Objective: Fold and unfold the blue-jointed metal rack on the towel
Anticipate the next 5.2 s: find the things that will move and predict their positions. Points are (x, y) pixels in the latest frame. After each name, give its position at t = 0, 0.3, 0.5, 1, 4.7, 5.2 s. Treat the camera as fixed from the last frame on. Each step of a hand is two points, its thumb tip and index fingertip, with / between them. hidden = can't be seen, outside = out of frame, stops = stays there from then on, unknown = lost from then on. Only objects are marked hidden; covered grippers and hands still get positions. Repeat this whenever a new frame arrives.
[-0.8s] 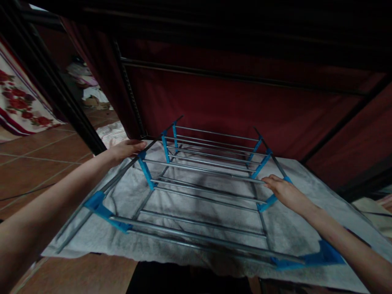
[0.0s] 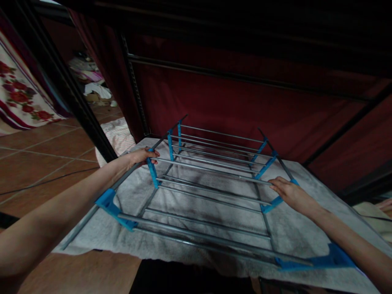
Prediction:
left hand: (161, 157)/(158, 155) (161, 158)/(158, 155) (160, 158)/(158, 155) (163, 153)/(159, 154) (140, 206)/(138, 203) (139, 207)/(141, 204)
right hand: (272, 187)/(265, 184) (259, 185)/(251, 176) (230, 179)/(223, 171) (196, 170)/(197, 172) (218, 210)/(214, 212) unknown

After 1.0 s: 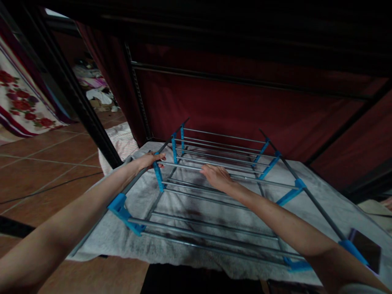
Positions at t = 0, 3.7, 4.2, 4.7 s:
left hand: (169, 156)/(164, 158) (146, 210)/(144, 207) (145, 211)/(146, 208) (145, 211)/(146, 209)
right hand: (201, 172)/(202, 174) (224, 211)/(220, 214) unknown

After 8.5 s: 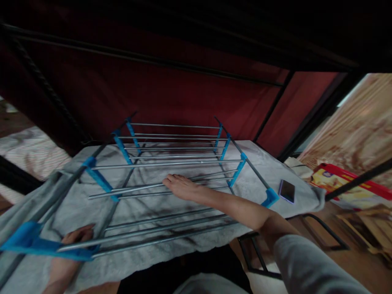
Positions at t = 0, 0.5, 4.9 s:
left hand: (99, 227)/(100, 227) (87, 194)/(82, 187) (111, 185)/(110, 181)

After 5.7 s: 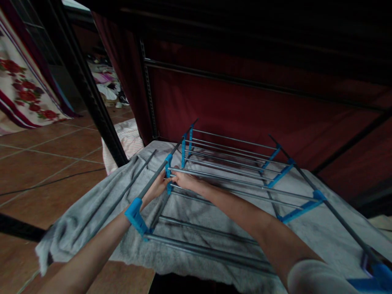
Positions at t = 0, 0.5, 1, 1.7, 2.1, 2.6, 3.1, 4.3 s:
thin silver metal rod: (239, 183) (239, 183) (239, 183) (239, 181) (239, 181) (237, 180) (228, 177) (222, 204)
right hand: (172, 179)/(170, 176) (172, 179)/(172, 175) (187, 181)/(180, 178) (191, 172)/(188, 172) (188, 173)/(188, 172) (189, 172)/(189, 173) (187, 170)/(188, 171) (198, 187)/(191, 184)

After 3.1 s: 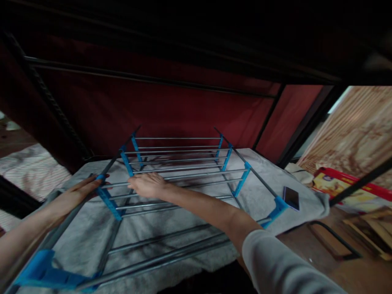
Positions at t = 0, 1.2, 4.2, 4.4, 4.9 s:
thin silver metal rod: (183, 177) (182, 203) stops
right hand: (128, 187)/(132, 187) (141, 201)/(134, 201) (148, 184)/(143, 186) (148, 184)/(143, 185) (150, 184)/(146, 188)

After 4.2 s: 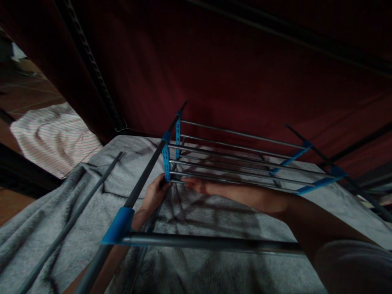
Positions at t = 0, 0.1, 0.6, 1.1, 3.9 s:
metal rack with blue joints: (236, 204) (236, 205) (237, 204) (238, 204) outside
left hand: (170, 184)/(170, 176) (171, 183)/(170, 177) (170, 183)/(171, 176) (170, 183)/(171, 176) outside
right hand: (184, 185)/(177, 183) (184, 185)/(177, 183) (186, 185)/(180, 187) (185, 185)/(184, 191) unknown

